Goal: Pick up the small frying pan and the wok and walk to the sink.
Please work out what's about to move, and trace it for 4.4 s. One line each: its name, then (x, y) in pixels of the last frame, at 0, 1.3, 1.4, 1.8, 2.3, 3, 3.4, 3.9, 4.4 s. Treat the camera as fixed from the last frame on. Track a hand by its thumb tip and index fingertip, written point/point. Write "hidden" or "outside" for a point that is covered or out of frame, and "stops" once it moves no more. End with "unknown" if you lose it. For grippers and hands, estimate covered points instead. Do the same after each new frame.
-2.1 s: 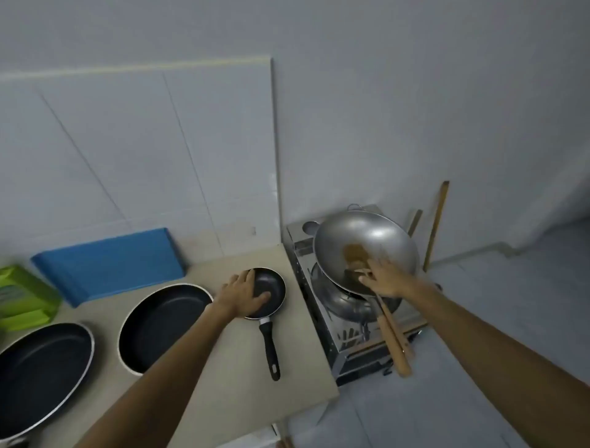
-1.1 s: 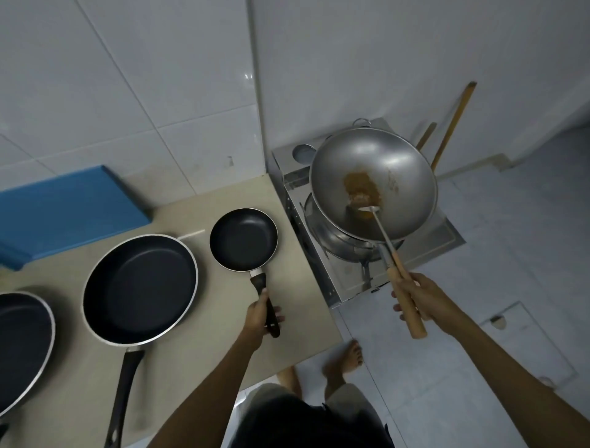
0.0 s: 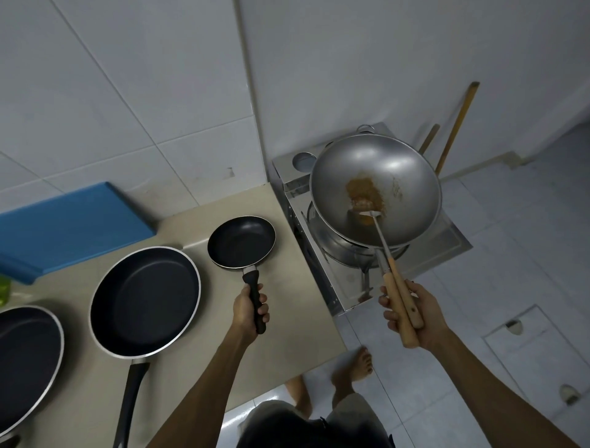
small black frying pan: (242, 243) (231, 248) (220, 260) (123, 375) outside outside hidden hidden hidden
steel wok with spatula: (375, 191) (373, 227) (368, 234) (318, 285) (141, 404) outside outside outside hidden
left hand: (251, 288)/(263, 291) (228, 329)/(247, 334) (218, 348)/(239, 351) outside outside unknown
right hand: (402, 283)/(379, 292) (384, 326)/(369, 347) (383, 341)/(369, 364) (349, 445)/outside outside outside outside outside unknown

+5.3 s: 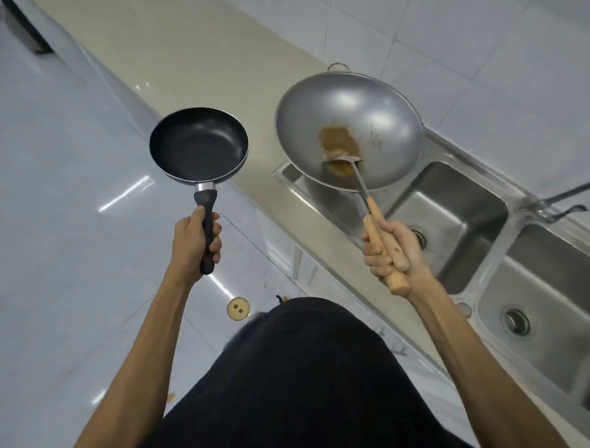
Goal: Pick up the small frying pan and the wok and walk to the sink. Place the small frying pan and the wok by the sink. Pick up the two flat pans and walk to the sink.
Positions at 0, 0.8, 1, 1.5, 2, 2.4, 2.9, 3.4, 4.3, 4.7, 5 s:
small black frying pan: (199, 146) (250, 99) (256, 95) (270, 89) (283, 88) (288, 94) stops
steel wok with spatula: (349, 132) (364, 116) (361, 114) (356, 122) (357, 124) (360, 130) (362, 130) (365, 133) stops
left hand: (202, 212)/(219, 221) (221, 124)/(228, 138) (223, 116)/(226, 129) (234, 106)/(235, 119) (247, 106)/(247, 119) (254, 111)/(253, 123) (256, 114)/(256, 129) (244, 129)/(242, 141) (243, 150)/(241, 167) (326, 189)/(330, 189) (420, 296)/(441, 277)
right hand: (373, 228)/(367, 242) (336, 179)/(324, 189) (324, 171)/(312, 180) (309, 183)/(298, 188) (309, 188)/(295, 197) (310, 194)/(293, 205) (309, 194)/(293, 201) (296, 195)/(291, 207) (295, 207)/(293, 220) (376, 274)/(384, 288) (480, 408)/(496, 428)

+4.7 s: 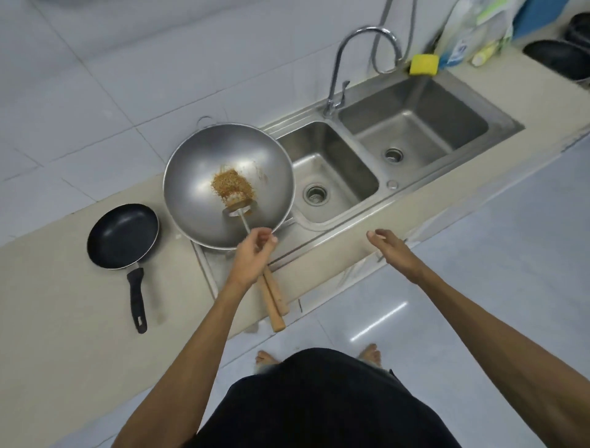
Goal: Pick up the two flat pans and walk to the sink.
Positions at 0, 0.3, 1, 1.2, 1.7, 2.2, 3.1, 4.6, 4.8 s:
black flat pan with reddish outside: (581, 30) (581, 30) (581, 30) (581, 30) (581, 30) (581, 30) (581, 30) outside outside
left hand: (275, 240)/(274, 236) (397, 207)/(384, 186) (558, 129)/(542, 109) outside/(575, 87) outside outside outside outside outside
right hand: (369, 232)/(373, 231) (483, 207)/(488, 204) outside outside outside outside outside outside outside

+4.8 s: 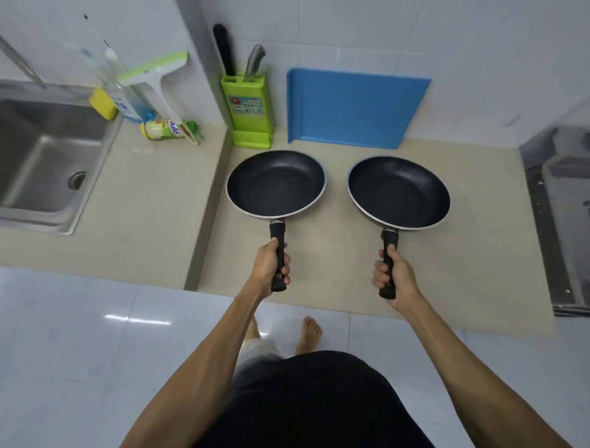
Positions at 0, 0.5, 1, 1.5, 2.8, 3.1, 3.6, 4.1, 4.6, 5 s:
large black flat pan: (277, 184) (253, 177) (58, 162) outside outside outside outside outside outside outside
black flat pan with reddish outside: (398, 193) (400, 173) (236, 121) outside outside outside outside outside outside outside
left hand: (275, 241)/(286, 250) (253, 257)/(268, 265) (66, 268)/(95, 270) outside outside outside outside outside outside outside
right hand: (388, 247)/(380, 256) (394, 253)/(382, 265) (240, 224)/(233, 240) outside outside outside outside outside outside outside

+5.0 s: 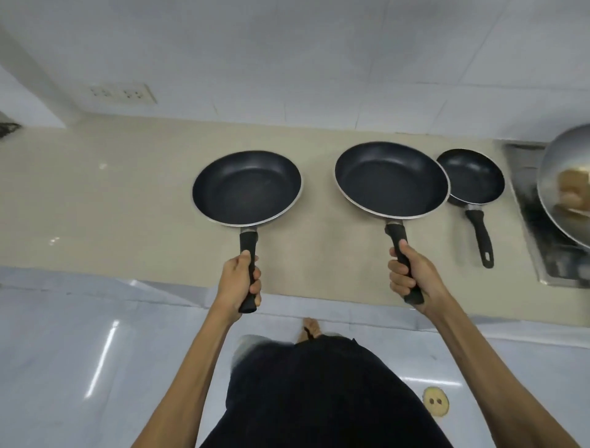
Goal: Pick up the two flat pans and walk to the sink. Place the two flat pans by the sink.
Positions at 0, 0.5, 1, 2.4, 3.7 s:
large black flat pan: (247, 188) (266, 159) (278, 150) (290, 155) (280, 188)
black flat pan with reddish outside: (392, 180) (377, 160) (381, 147) (384, 155) (384, 194)
left hand: (247, 252)/(258, 262) (256, 216)/(265, 227) (267, 208)/(275, 220) (281, 221)/(285, 234) (271, 283)/(255, 258)
right hand: (399, 243)/(394, 256) (391, 232)/(384, 244) (391, 218)/(384, 231) (382, 229)/(378, 247) (408, 287)/(430, 279)

